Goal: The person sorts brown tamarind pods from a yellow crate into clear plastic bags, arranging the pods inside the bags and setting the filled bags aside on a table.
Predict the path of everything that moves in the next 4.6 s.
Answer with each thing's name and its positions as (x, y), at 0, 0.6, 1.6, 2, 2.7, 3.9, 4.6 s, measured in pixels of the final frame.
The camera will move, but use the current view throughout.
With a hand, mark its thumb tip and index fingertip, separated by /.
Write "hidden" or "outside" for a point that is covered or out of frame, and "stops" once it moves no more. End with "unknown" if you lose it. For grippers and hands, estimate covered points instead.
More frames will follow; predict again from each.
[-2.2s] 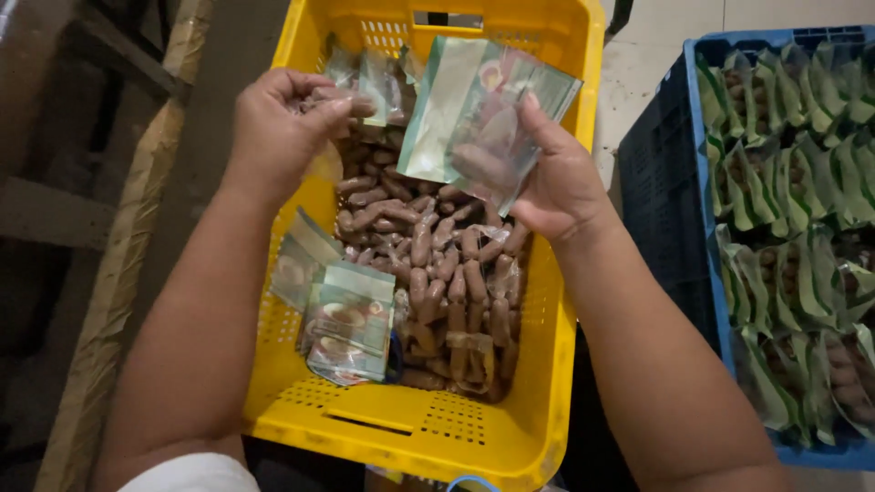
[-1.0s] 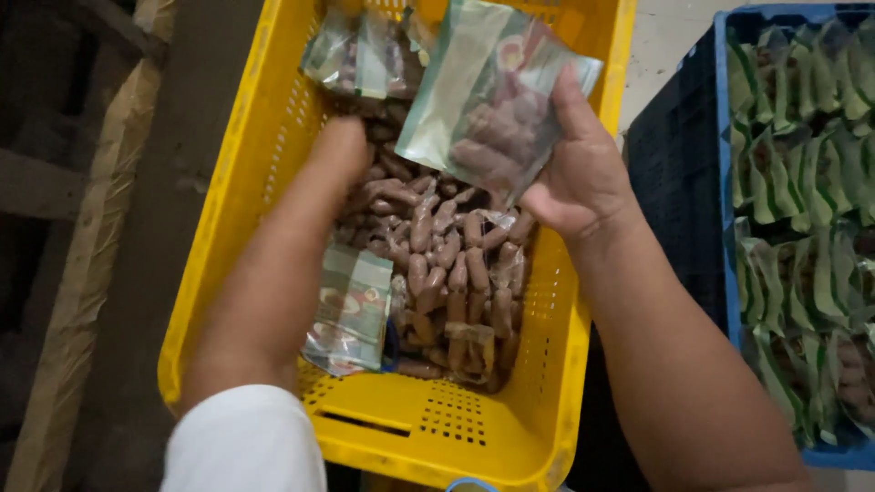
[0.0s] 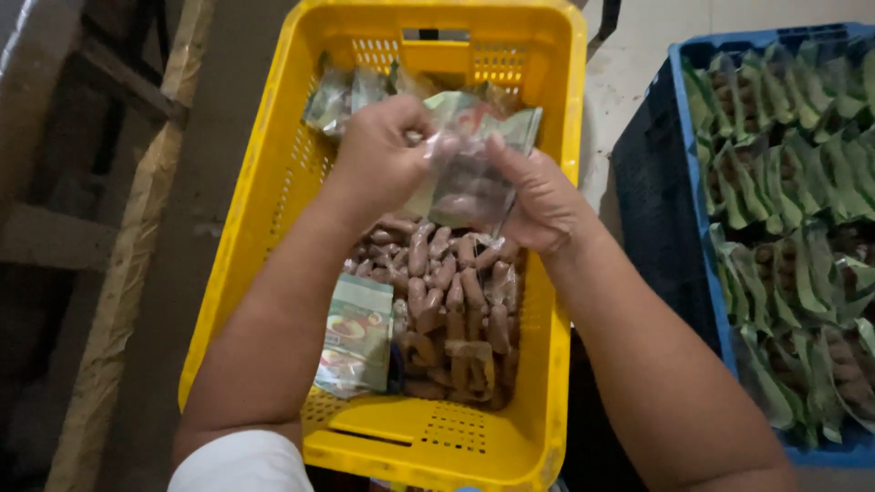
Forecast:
clear plastic bag with green label: (476, 161) (483, 136) (466, 159) (478, 157) (501, 125) (470, 148) (473, 170)
brown tamarind pod: (470, 178) (498, 171) (480, 183) (491, 174) (510, 159) (485, 182) hidden
brown tamarind pod: (448, 145) (506, 142) (484, 160) (495, 149) (513, 131) (493, 159) hidden
brown tamarind pod: hidden hidden (435, 127) (474, 138) (511, 97) (498, 130) hidden
brown tamarind pod: hidden hidden hidden hidden hidden (407, 129) (455, 151)
left hand: (454, 144)/(436, 146) (387, 159)/(393, 150) (424, 143)/(421, 128) (458, 132)/(454, 147) (376, 213)/(377, 207) (396, 149)/(381, 124) (430, 159)/(416, 158)
right hand: (489, 141)/(462, 139) (562, 103)/(491, 104) (543, 98)/(470, 121) (504, 120)/(473, 121) (563, 103)/(504, 98) (587, 99)/(476, 112) (496, 134)/(466, 150)

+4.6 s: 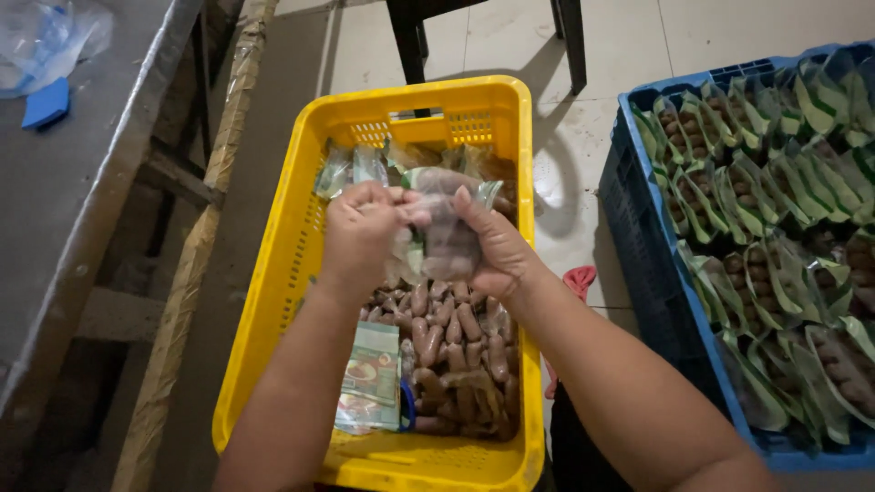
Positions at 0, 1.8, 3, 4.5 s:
clear plastic bag with green label: (444, 221) (443, 226) (391, 228) (383, 273)
right hand: (460, 191)/(440, 206) (491, 195)/(455, 190) (470, 211)/(420, 202) (556, 145)/(554, 139)

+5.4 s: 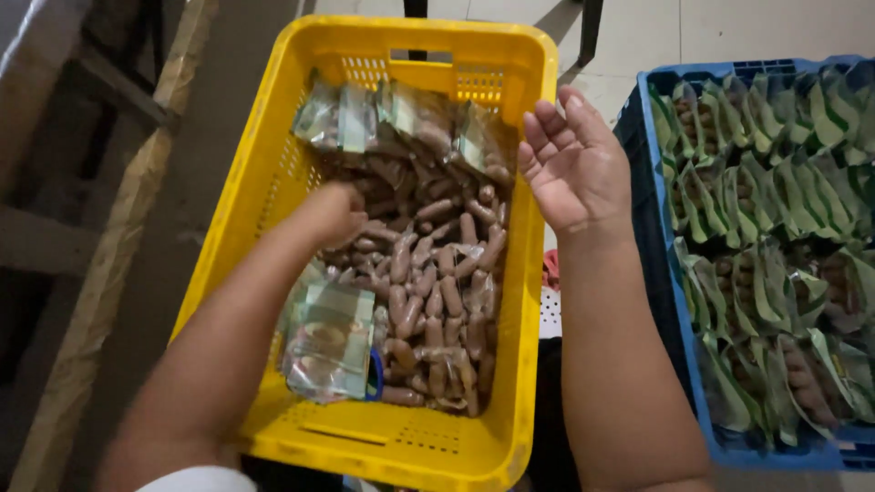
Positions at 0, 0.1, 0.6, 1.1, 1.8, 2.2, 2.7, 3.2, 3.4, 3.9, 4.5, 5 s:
clear plastic bag with green label: (331, 339) (331, 339) (341, 322) (372, 232) (416, 210) (428, 199) (473, 172) (476, 162) (459, 175) (463, 187) (435, 213) (420, 198)
brown tamarind pod: hidden hidden hidden hidden hidden hidden hidden hidden hidden (382, 208) (433, 222) (422, 207)
left hand: (359, 220)/(364, 218) (341, 263)/(353, 273) (340, 272)/(339, 268) (347, 227)/(336, 237) (407, 220)/(402, 211) (388, 211)/(386, 211) (371, 250)/(373, 227) (347, 284)/(357, 266) (377, 249)/(380, 235) (377, 223)/(386, 205) (425, 238)/(416, 226) (409, 216)/(408, 217)
right hand: (573, 101)/(567, 93) (569, 101)/(562, 94) (565, 105)/(557, 98) (441, 183)/(436, 169) (411, 207)/(427, 212) (462, 168)/(456, 154) (491, 138)/(495, 106) (508, 136)/(490, 112) (490, 141)/(470, 128) (497, 149)/(474, 127) (431, 176)/(426, 162) (422, 167)/(407, 153)

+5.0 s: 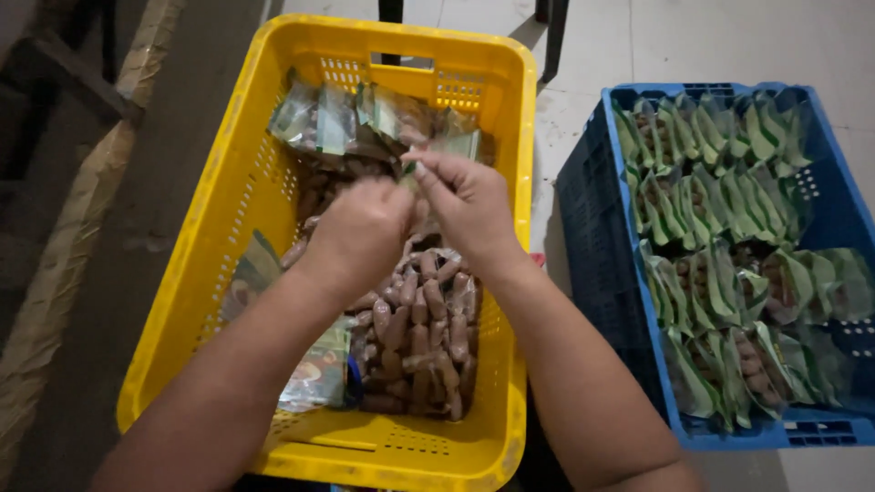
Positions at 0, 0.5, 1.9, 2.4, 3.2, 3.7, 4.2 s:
clear plastic bag with green label: (417, 198) (426, 187) (468, 137) (460, 138) (421, 175) (440, 166) (428, 160)
brown tamarind pod: (413, 209) (401, 191) (451, 154) (446, 178) (443, 201) (441, 215) (428, 213)
brown tamarind pod: hidden hidden hidden (327, 222) (385, 193) (431, 183) (438, 185)
left hand: (398, 219)/(397, 219) (370, 186)/(361, 192) (343, 224)/(347, 210) (352, 249)/(362, 223) (402, 186)/(394, 180) (360, 172)/(331, 170) (321, 205)/(321, 218)
right hand: (416, 168)/(401, 154) (494, 124)/(486, 95) (481, 138)/(457, 133) (494, 130)/(456, 124) (419, 186)/(402, 174) (443, 166)/(427, 159) (484, 135)/(426, 149)

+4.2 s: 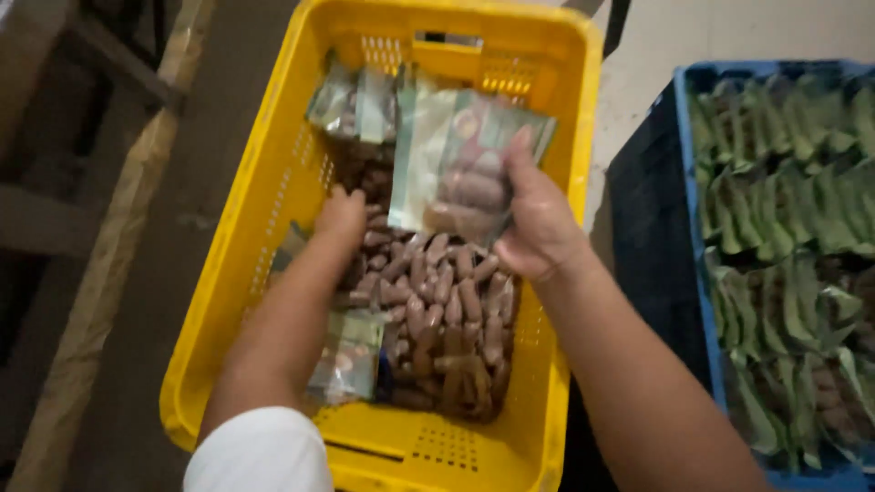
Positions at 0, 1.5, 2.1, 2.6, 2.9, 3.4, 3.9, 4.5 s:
clear plastic bag with green label: (462, 161) (486, 162) (479, 173) (484, 170) (485, 165) (483, 155) (465, 165) (463, 182)
brown tamarind pod: (459, 220) hidden (467, 221) (466, 219) (472, 215) (482, 207) (467, 210) hidden
brown tamarind pod: (472, 190) hidden hidden hidden hidden (495, 181) (480, 183) hidden
brown tamarind pod: hidden (457, 161) (472, 169) (474, 164) (486, 159) (504, 151) (491, 154) hidden
brown tamarind pod: hidden hidden hidden hidden hidden hidden (348, 126) (449, 173)
left hand: (354, 194)/(354, 207) (474, 158)/(452, 149) (480, 182)/(467, 187) (479, 178)/(452, 169) (443, 160)/(427, 166) (350, 232)/(355, 229) (352, 165)/(360, 155) (448, 205)/(441, 182)
right hand: (527, 136)/(460, 148) (497, 142)/(478, 138) (505, 125)/(463, 136) (510, 129)/(468, 141) (510, 135)/(468, 134) (540, 131)/(481, 130) (555, 120)/(471, 119) (482, 157)/(445, 154)

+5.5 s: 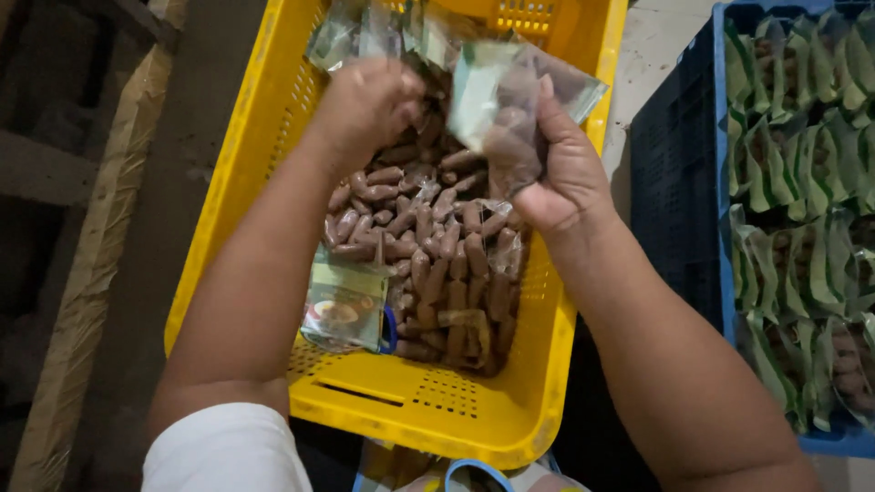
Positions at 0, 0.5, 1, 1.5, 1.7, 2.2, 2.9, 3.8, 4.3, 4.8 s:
clear plastic bag with green label: (520, 112) (494, 112) (481, 119) (475, 135) (473, 138) (469, 159) (466, 176) (490, 142) (478, 165) (457, 180)
brown tamarind pod: hidden (494, 159) (474, 167) hidden hidden hidden hidden hidden hidden hidden
brown tamarind pod: hidden (512, 131) (496, 141) hidden hidden hidden hidden hidden hidden hidden
brown tamarind pod: hidden (525, 99) (510, 109) hidden hidden hidden hidden hidden hidden hidden
brown tamarind pod: (514, 84) (538, 66) (523, 70) hidden hidden hidden hidden hidden hidden hidden
brown tamarind pod: hidden hidden (406, 88) (454, 115) (462, 111) hidden hidden hidden hidden hidden
left hand: (413, 94)/(408, 105) (381, 181)/(390, 175) (388, 84)/(377, 71) (455, 118)/(445, 118) (467, 121)/(448, 108) (474, 166)/(447, 159) (423, 161)/(404, 180) outside unknown
right hand: (541, 86)/(522, 83) (576, 65)/(518, 62) (580, 49)/(514, 73) (491, 106)/(468, 109) (503, 95)/(465, 107) (491, 126)/(461, 142) (475, 149)/(458, 151) (535, 118)/(498, 102) (519, 121)/(491, 131) (517, 140)/(469, 150)

